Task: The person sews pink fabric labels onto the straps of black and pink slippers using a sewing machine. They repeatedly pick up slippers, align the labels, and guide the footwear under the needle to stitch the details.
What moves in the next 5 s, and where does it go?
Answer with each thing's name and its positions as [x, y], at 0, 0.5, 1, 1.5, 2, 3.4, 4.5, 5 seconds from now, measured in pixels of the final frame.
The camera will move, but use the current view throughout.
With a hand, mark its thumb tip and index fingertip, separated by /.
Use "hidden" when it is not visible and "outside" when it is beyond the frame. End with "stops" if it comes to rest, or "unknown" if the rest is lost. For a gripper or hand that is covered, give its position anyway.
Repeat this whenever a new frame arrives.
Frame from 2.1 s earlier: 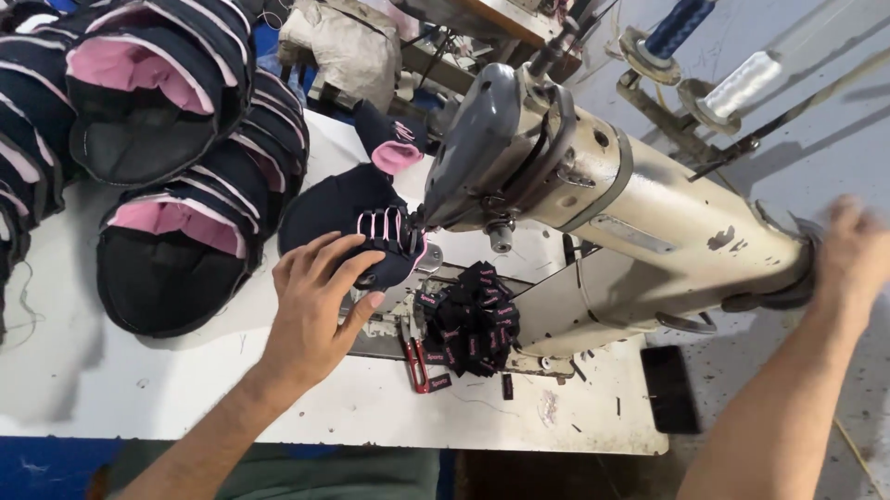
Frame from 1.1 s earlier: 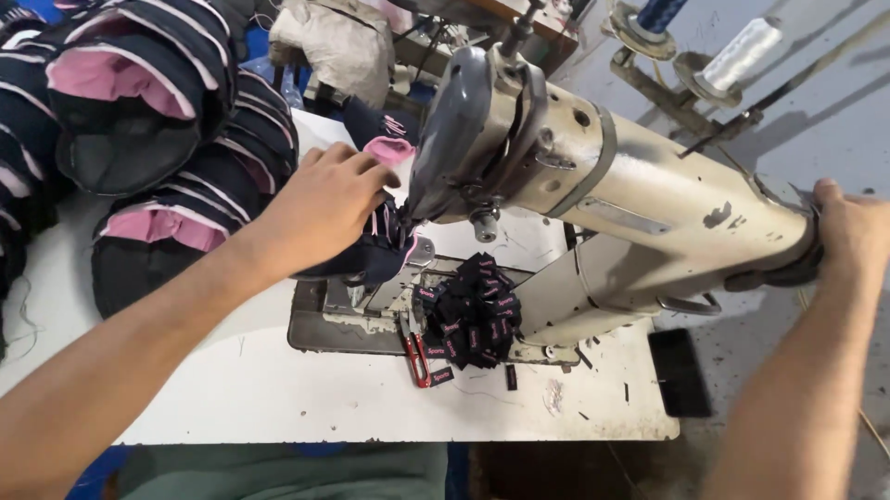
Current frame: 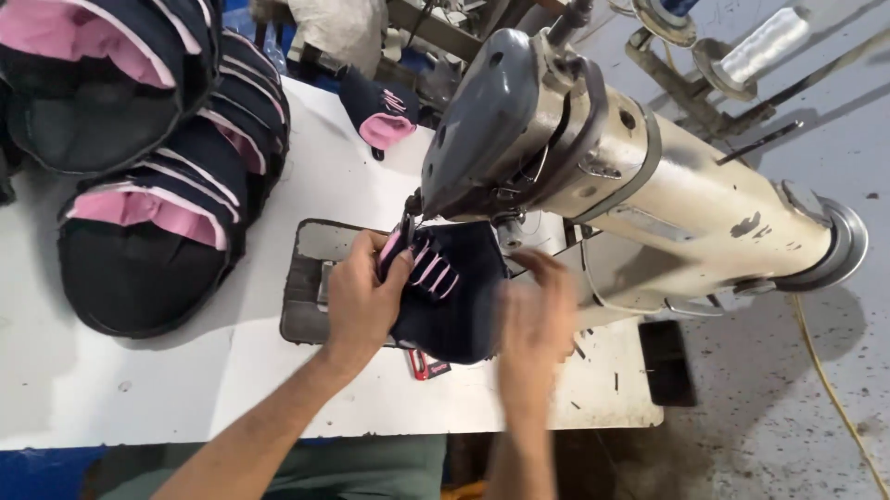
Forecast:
navy and pink slipper upper: [448, 289] [428, 279] [428, 275] [424, 280] [423, 279] [449, 273] [419, 271] [417, 269]
left hand: [406, 250]/[390, 252] [397, 245]/[386, 244] [393, 245]/[389, 249] [392, 262]/[384, 262] [394, 263]/[382, 261] [392, 268]/[379, 264] [390, 257]/[377, 253] [396, 260]/[379, 250]
right hand: [524, 275]/[540, 247] [430, 234]/[446, 206] [427, 234]/[438, 205] [421, 244]/[427, 205] [420, 248]/[429, 203] [633, 287]/[679, 277] [416, 248]/[435, 206] [416, 241]/[426, 211]

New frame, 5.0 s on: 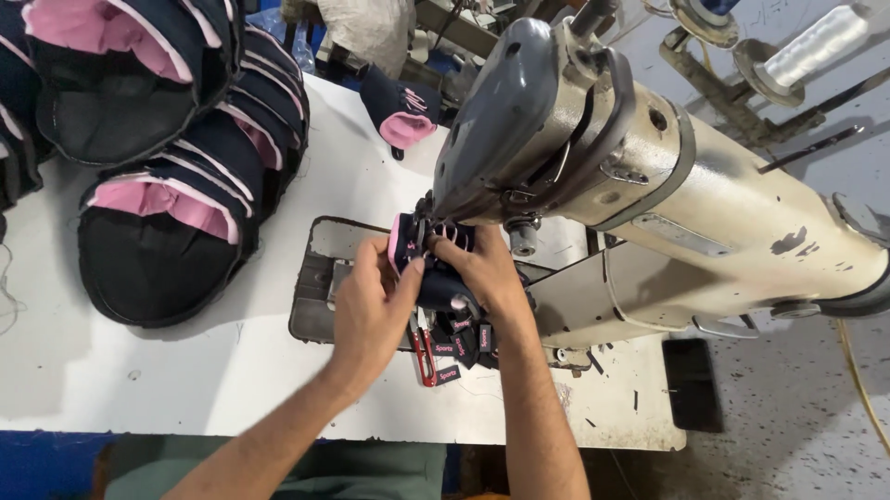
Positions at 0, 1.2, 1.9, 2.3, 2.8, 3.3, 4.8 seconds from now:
navy and pink slipper upper: [437, 272] [452, 264] [447, 251] [448, 266] [439, 251] [439, 249] [358, 137]
left hand: [417, 261]/[400, 251] [423, 266]/[404, 229] [417, 271]/[403, 233] [408, 228]/[410, 242] [410, 205]/[412, 221] [411, 211]/[411, 225] [328, 129]/[302, 118]
right hand: [438, 243]/[448, 213] [445, 239]/[444, 228] [447, 281]/[448, 251] [438, 305]/[447, 255] [452, 273]/[449, 231] [463, 276]/[455, 237] outside/[885, 183]

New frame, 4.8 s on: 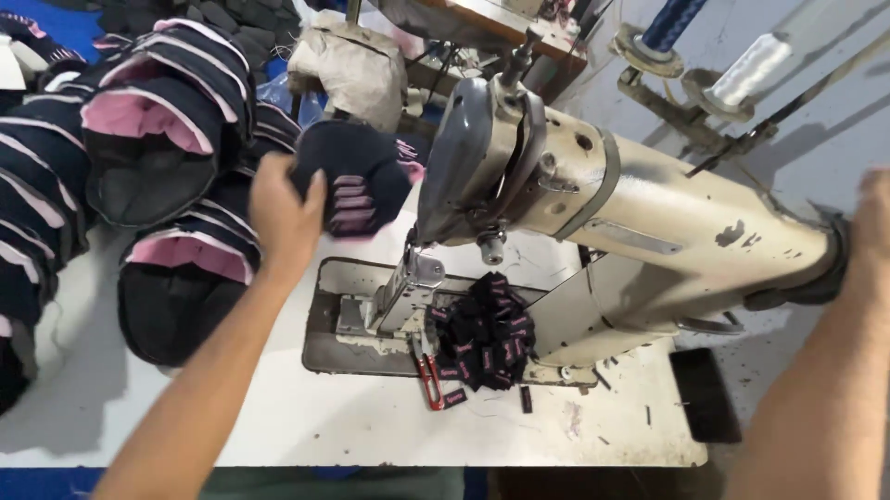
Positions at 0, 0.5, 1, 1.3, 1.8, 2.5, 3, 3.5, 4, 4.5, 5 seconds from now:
navy and pink slipper upper: [350, 178] [324, 269] [318, 290] [316, 292] [363, 208] [352, 263] stops
navy and pink slipper upper: [150, 156] [150, 156] [150, 156] [150, 156] [150, 156] [190, 188] [321, 346] [310, 387] [311, 394] [332, 417] [319, 406]
stack of nested slipper uppers: [181, 83] [181, 83] [181, 83] [181, 83] [181, 83] [181, 83] [181, 83] [191, 89] [159, 87] [100, 261] [100, 261]
left hand: [322, 173]/[299, 165] [289, 281]/[262, 280] [278, 295]/[259, 300] [277, 298]/[257, 304] [355, 192]/[337, 175] [188, 219]/[166, 225] [285, 327]/[278, 321] [273, 106]/[232, 72] [233, 116]/[234, 117] [309, 344]/[264, 286] [314, 385]/[323, 368]
right hand: [857, 176]/[838, 186] [347, 343]/[337, 327] [341, 353]/[339, 350] [340, 356]/[338, 353] [346, 352]/[335, 358] [349, 362]/[339, 367] [303, 381]/[346, 309] [349, 381]/[359, 359] [356, 379]/[357, 357] [357, 352]/[357, 350] [354, 426]/[371, 380]

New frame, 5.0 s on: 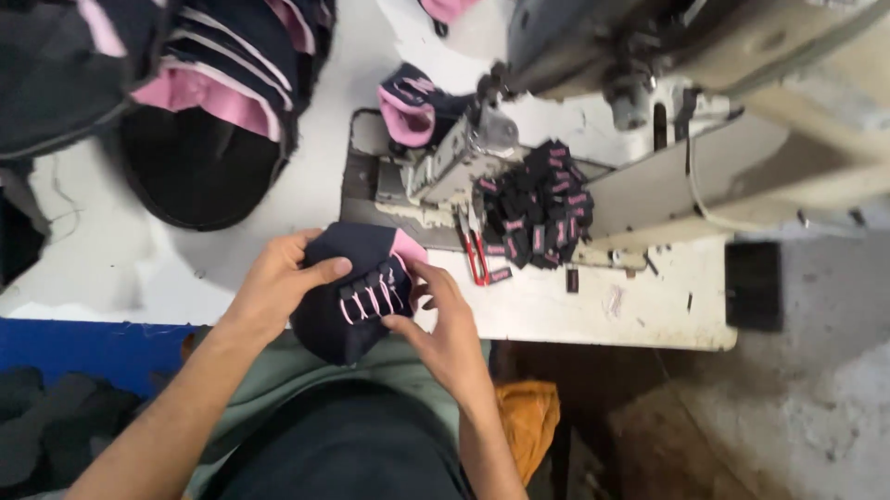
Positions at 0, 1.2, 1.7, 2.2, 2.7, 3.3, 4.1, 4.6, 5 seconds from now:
navy and pink slipper upper: [356, 289] [354, 303] [347, 301] [352, 300] [354, 305] [356, 314] [356, 307] [356, 314] [351, 305]
red thread snips: [474, 251] [469, 240] [444, 269] [413, 305] [419, 308] [412, 306] [425, 311] [420, 316] [459, 282]
left hand: [350, 267]/[357, 250] [360, 284]/[362, 261] [348, 279]/[353, 251] [360, 283]/[365, 256] [365, 288]/[367, 265] [367, 294]/[368, 272] [361, 291]/[365, 265] [359, 297]/[363, 272] [349, 287]/[355, 264]
right hand: [395, 312]/[412, 265] [463, 243]/[476, 228] [466, 313]/[452, 313] [410, 319]/[422, 316] [403, 312]/[423, 306] [403, 312]/[416, 310] [419, 318]/[430, 323] [405, 323]/[420, 316] [451, 279]/[462, 279]

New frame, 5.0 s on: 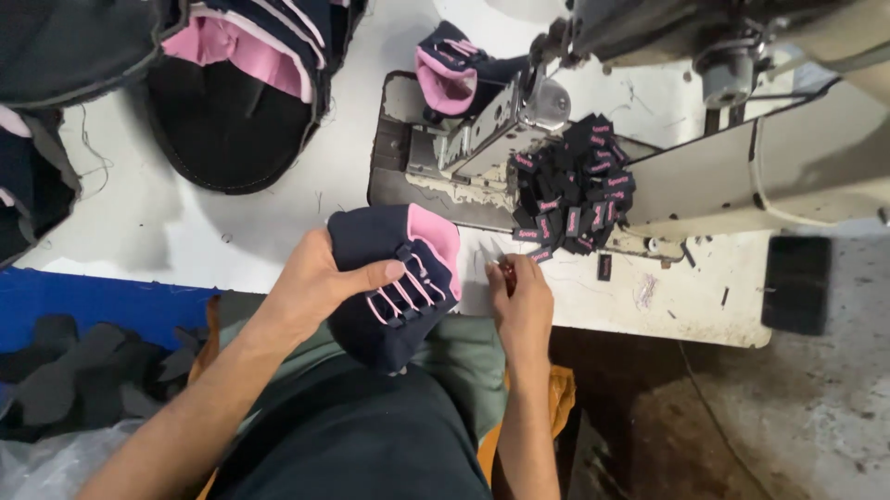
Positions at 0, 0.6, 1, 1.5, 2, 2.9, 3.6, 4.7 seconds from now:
navy and pink slipper upper: [394, 285] [397, 266] [397, 267] [392, 274] [420, 252] [405, 249] [480, 132] [449, 112]
red thread snips: [503, 269] [513, 299] stops
left hand: [396, 267]/[402, 242] [398, 262]/[392, 241] [402, 245]/[408, 227] [390, 249]/[381, 236] [409, 226]/[385, 218] [415, 235]/[383, 199] [534, 62]/[503, 17] [379, 254]/[367, 229]
right hand: [493, 265]/[504, 266] [406, 301]/[421, 268] [423, 291]/[428, 257] [418, 285]/[431, 255] [425, 286]/[436, 259] [426, 286]/[435, 259] [501, 184]/[498, 160] [541, 167]/[544, 155]

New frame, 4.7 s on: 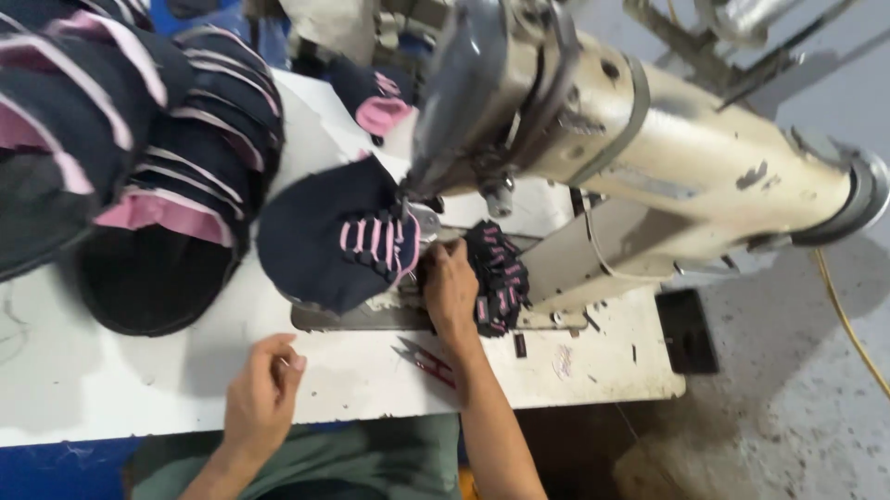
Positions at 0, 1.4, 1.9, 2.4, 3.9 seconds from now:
small black label with pink lettering: hidden [358, 378] [360, 314] [362, 250] [389, 253]
left hand: [296, 356]/[284, 337] [355, 379]/[344, 371] [369, 282]/[368, 271] [361, 256]/[350, 248] [381, 245]/[370, 243]
right hand: [432, 260]/[432, 251] [425, 322]/[407, 328] [401, 274]/[394, 262] [384, 267]/[391, 257] [394, 265]/[389, 275]

